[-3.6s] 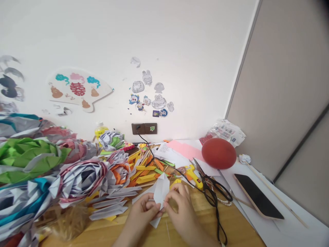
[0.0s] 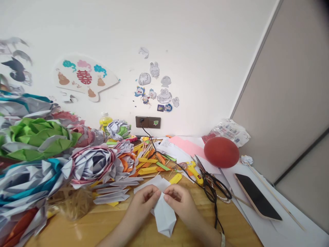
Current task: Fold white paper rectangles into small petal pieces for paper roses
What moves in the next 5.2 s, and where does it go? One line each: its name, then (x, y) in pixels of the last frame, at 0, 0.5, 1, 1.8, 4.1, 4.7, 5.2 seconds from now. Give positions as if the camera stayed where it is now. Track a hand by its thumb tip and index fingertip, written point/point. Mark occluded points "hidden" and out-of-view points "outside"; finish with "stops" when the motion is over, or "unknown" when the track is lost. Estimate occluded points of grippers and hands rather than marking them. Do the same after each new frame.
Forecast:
white paper petal piece: (164, 215) (164, 213) (164, 220) (162, 223) (167, 185) (162, 181) (163, 183)
left hand: (162, 191)/(158, 202) (164, 194)/(163, 201) (164, 195)/(163, 198) (164, 193)/(161, 202) (158, 188)/(154, 192) (162, 194)/(161, 191) (164, 194)/(160, 196)
right hand: (164, 196)/(165, 196) (165, 194)/(168, 200) (164, 195)/(166, 203) (161, 198)/(167, 206) (159, 214)/(153, 210) (168, 197)/(163, 192) (165, 196)/(165, 195)

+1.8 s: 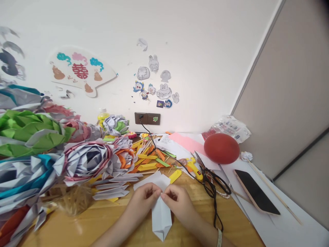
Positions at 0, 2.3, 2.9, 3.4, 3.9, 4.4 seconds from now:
white paper petal piece: (161, 218) (166, 181) (162, 178) stops
left hand: (163, 189)/(160, 198) (157, 184)/(153, 188) (162, 190)/(161, 187) (163, 190)/(159, 192) (166, 194)/(161, 194) (164, 196)/(161, 190)
right hand: (160, 194)/(166, 202) (158, 210)/(152, 206) (167, 193)/(163, 188) (164, 192)/(165, 191) (165, 191)/(165, 191) (167, 184)/(166, 182)

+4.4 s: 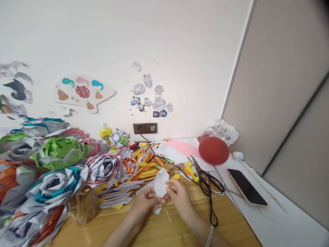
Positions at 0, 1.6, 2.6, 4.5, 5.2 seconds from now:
white paper petal piece: (161, 184) (163, 186) (165, 186) (165, 188) (168, 184)
left hand: (165, 198)/(162, 193) (160, 191)/(156, 193) (161, 190)/(159, 195) (162, 192)/(161, 187) (165, 195)/(163, 188)
right hand: (167, 188)/(166, 185) (171, 201)/(165, 197) (174, 187)/(175, 190) unknown

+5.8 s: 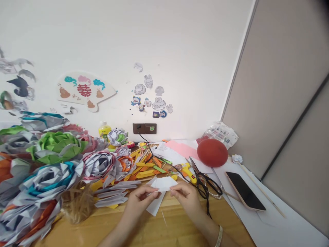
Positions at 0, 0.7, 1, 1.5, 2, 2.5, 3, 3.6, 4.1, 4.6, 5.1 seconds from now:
white paper petal piece: (164, 184) (164, 186) (163, 186) (164, 185) (165, 186) (163, 184) (164, 183) (164, 183) (164, 185) (164, 187) (165, 191)
left hand: (159, 193)/(158, 193) (159, 196)/(160, 193) (159, 195)/(161, 193) (159, 196)/(160, 194) (160, 195)/(159, 197) (159, 194)/(158, 193) (156, 192)/(155, 195) (157, 191)/(156, 194) (156, 191)/(155, 187) (158, 191)/(156, 186) (164, 198)/(162, 199)
right hand: (171, 191)/(170, 193) (169, 193)/(168, 195) (168, 193)/(167, 195) (170, 191)/(169, 195) (171, 190)/(172, 175) (171, 189)/(172, 192) (173, 189)/(173, 188) (173, 186)/(175, 181) (171, 187)/(173, 177) (171, 189)/(173, 178) (166, 195)/(168, 183)

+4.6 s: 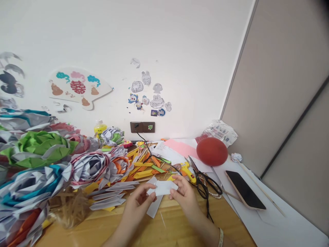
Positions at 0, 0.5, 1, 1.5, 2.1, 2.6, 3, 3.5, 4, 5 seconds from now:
white paper petal piece: (163, 188) (164, 193) (161, 192) (159, 203) (156, 199) (170, 219) (167, 213) (166, 217) stops
left hand: (156, 193)/(154, 187) (162, 199)/(161, 201) (161, 197)/(157, 206) (161, 202)/(160, 208) (159, 197)/(157, 194) (164, 206)/(164, 209) (154, 207)/(156, 209) (154, 208)/(155, 214) (156, 207)/(159, 214) (152, 209)/(160, 214)
right hand: (170, 190)/(172, 179) (165, 196)/(167, 184) (170, 189)/(171, 183) (165, 205)/(167, 198) (157, 211)/(155, 207) (173, 209)/(171, 210) (178, 210)/(177, 208) (176, 207)/(177, 213) (175, 210)/(176, 215) (172, 209)/(179, 212)

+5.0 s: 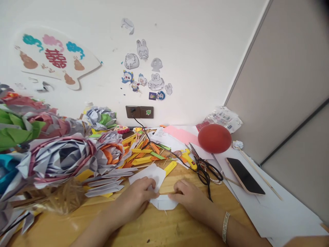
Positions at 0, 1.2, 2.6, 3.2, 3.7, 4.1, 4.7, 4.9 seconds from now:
white paper petal piece: (164, 202) (164, 202) (162, 190) (163, 192) stops
left hand: (151, 195)/(159, 200) (156, 196)/(156, 199) (154, 185)/(154, 188) (154, 189)/(154, 193) (153, 187)/(160, 190) (156, 188)/(157, 191) unknown
right hand: (172, 195)/(179, 198) (167, 196)/(171, 190) (174, 187)/(174, 191) (171, 186)/(170, 188) (172, 187)/(172, 191) (171, 187)/(176, 187) (170, 192)/(172, 187) (168, 190)/(167, 189)

